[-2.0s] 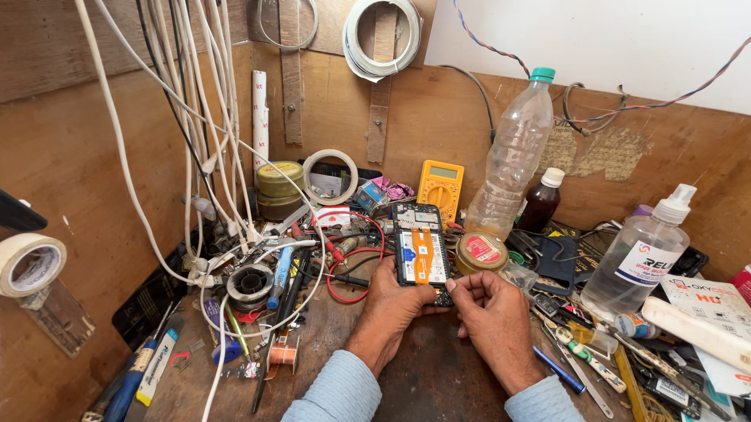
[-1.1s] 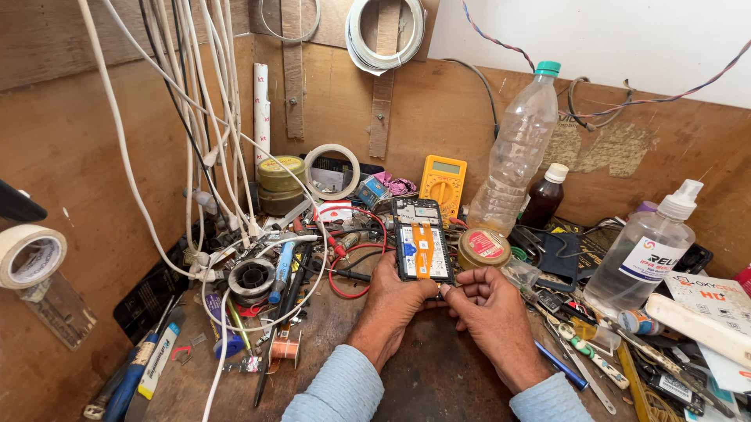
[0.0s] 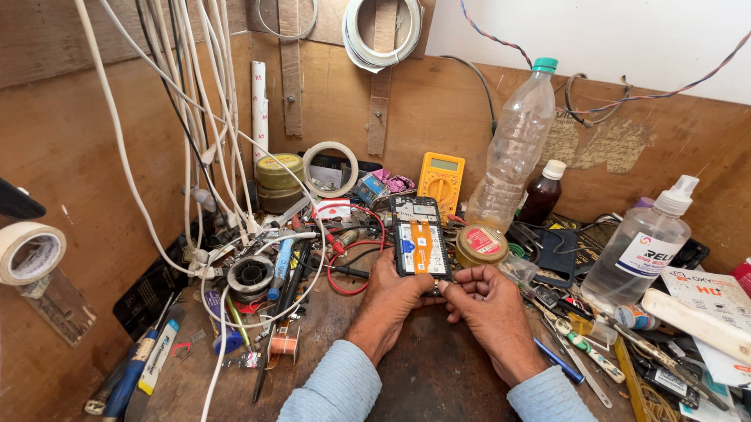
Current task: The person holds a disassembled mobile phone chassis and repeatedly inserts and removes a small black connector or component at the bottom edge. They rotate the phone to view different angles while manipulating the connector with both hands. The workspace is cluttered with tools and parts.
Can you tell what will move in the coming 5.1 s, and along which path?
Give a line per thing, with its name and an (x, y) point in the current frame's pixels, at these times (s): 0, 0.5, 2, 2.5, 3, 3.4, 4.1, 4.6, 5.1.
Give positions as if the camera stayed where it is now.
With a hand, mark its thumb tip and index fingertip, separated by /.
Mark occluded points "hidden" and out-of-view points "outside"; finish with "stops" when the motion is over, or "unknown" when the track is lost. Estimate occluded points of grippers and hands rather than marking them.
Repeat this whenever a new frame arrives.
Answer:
right hand: (446, 286)/(454, 280) (445, 286)/(455, 280) (450, 279)/(457, 279) (462, 267)/(455, 288) (459, 274)/(457, 285) (466, 272)/(464, 278) (458, 275)/(461, 285) (463, 276)/(460, 281) (469, 271)/(462, 274)

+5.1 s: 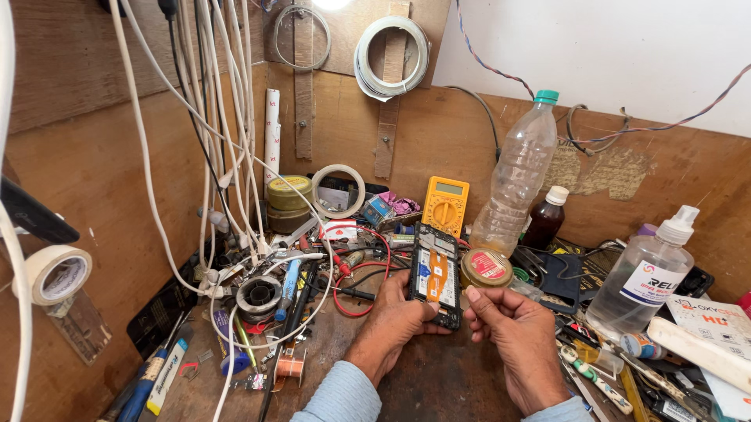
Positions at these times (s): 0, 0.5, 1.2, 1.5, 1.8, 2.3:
left hand: (434, 307)/(436, 278) (428, 299)/(430, 271) (425, 292)/(415, 262) (425, 290)/(419, 265) (429, 291)/(414, 265) (433, 296)/(416, 267)
right hand: (474, 294)/(466, 297) (482, 291)/(481, 295) (481, 296)/(478, 290) (474, 296)/(472, 292) (469, 301)/(466, 294) (459, 304)/(461, 303)

